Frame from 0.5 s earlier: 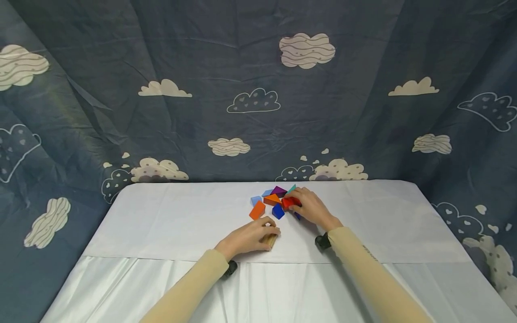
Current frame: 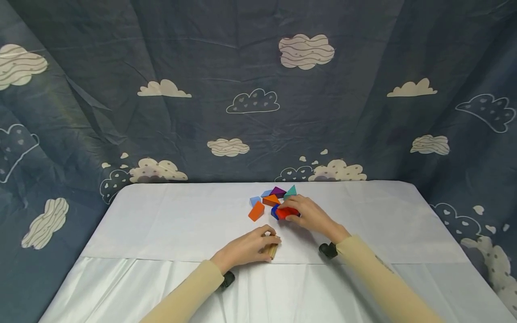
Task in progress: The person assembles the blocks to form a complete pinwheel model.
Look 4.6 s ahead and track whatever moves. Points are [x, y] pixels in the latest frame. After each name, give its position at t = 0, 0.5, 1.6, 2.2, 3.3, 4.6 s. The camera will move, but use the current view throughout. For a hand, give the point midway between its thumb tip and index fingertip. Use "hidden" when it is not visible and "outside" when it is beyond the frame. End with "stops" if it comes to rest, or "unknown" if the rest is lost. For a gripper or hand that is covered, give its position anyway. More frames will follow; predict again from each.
natural wood rectangular block: [271, 249] [272, 248] [279, 251] [286, 258] [286, 262] [286, 265]
red rectangular block: [288, 213] [284, 230] [280, 230] [281, 235] [282, 238] [283, 241]
left hand: [284, 250] [276, 254] [281, 260] [288, 267] [288, 271] unknown
right hand: [290, 213] [288, 229] [291, 234] [293, 237] [295, 243] [305, 209]

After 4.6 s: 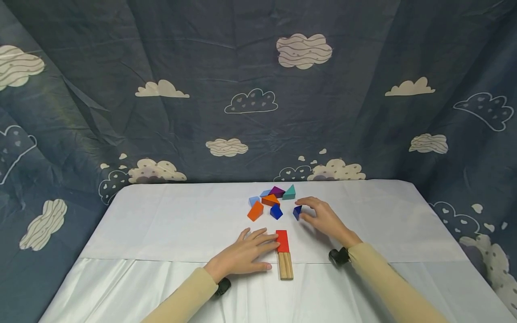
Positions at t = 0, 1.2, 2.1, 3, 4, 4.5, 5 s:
small dark blue triangular block: [297, 213] [285, 221] [283, 225] stops
right hand: [304, 209] [292, 217] [290, 220] stops

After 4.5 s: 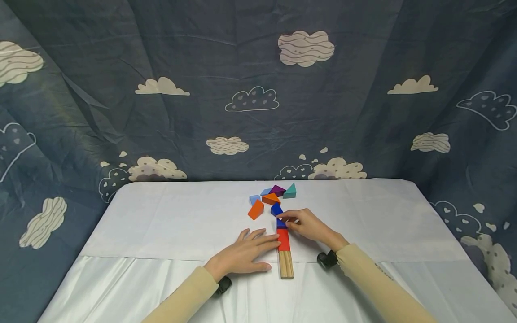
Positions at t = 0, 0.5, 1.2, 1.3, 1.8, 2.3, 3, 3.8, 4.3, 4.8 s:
teal triangular block: [291, 191] [291, 191] [291, 191] [291, 191] [290, 192] [291, 194] [290, 207] [287, 220] stops
left hand: [283, 254] [284, 251] [284, 238] stops
right hand: [288, 220] [290, 219] [304, 197] [305, 194] [300, 188] [300, 192] [299, 205] [296, 220] stops

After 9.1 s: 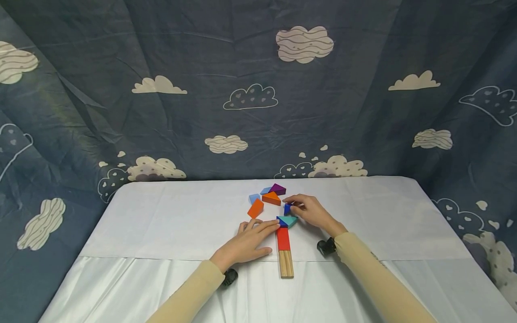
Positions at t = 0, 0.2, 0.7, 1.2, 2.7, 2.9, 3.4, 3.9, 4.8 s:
right hand: [294, 204] [294, 206] [295, 205] [297, 208] [289, 212] [289, 212] [290, 205] [284, 196] [285, 195]

